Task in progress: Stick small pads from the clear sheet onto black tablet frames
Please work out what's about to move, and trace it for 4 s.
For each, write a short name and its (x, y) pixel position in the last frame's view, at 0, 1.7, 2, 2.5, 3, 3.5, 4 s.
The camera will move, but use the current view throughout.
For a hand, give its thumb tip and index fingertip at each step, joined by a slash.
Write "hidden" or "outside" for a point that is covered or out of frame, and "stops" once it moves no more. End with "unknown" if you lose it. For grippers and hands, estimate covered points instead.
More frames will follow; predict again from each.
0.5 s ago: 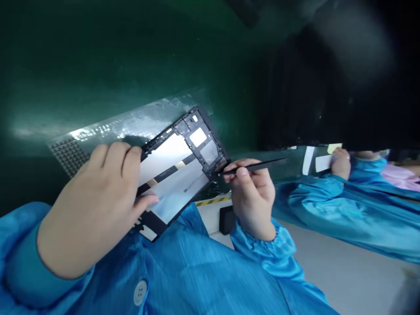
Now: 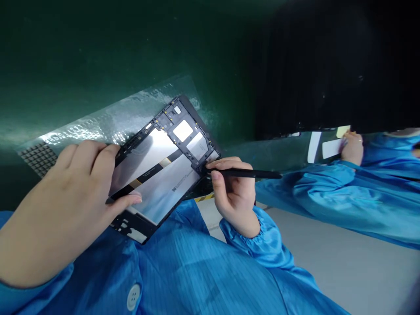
black tweezers: (244, 173) hidden (345, 201) (31, 135) (38, 129) (137, 173) (36, 127)
black tablet frame: hidden hidden (166, 188) (134, 187) stops
right hand: (217, 172)/(218, 167) (169, 8)/(185, 96) unknown

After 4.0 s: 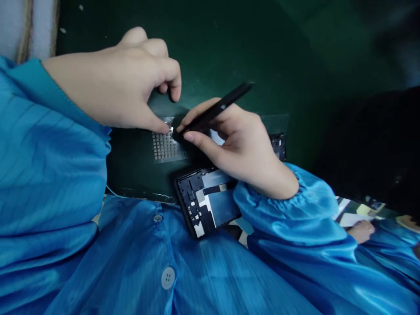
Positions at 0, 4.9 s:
black tweezers: (215, 109) (296, 189)
right hand: (184, 139)/(184, 133) (228, 178)/(240, 165)

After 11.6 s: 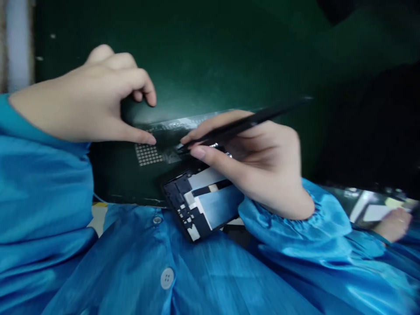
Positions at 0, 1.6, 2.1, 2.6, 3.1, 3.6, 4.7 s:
black tweezers: (243, 125) (307, 153) (186, 137) (339, 158) (327, 206) (336, 236) hidden
black tablet frame: (213, 186) (213, 186) (213, 186) (213, 186) (222, 178) (216, 176) outside
right hand: (190, 150)/(192, 141) (258, 146)/(265, 140) (161, 158)/(159, 151) (297, 157)/(289, 157) (292, 196)/(297, 195) (294, 216)/(285, 219) unknown

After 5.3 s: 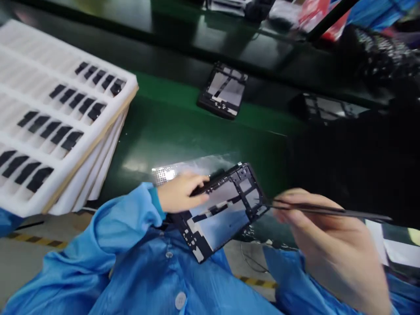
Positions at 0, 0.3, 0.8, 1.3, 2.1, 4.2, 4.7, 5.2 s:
black tweezers: (328, 211) (178, 151) (177, 152) (217, 196) (214, 189) hidden (210, 219) (225, 195)
black tablet frame: (203, 159) (217, 207) stops
right hand: (278, 203)/(277, 196) (168, 162)/(169, 158) (163, 168)/(167, 159) (204, 201)/(204, 194) (200, 195)/(197, 184) unknown

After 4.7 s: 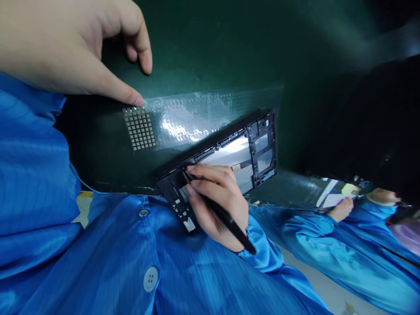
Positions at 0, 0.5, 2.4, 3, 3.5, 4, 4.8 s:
black tweezers: (221, 213) (276, 183) (275, 137) (250, 152) (245, 32) (179, 44) (257, 168)
right hand: (189, 189)/(189, 184) (220, 182)/(237, 164) (234, 152)/(242, 132) (201, 166)/(214, 149) (170, 107)/(177, 84) (138, 88)/(153, 69) (210, 170)/(223, 158)

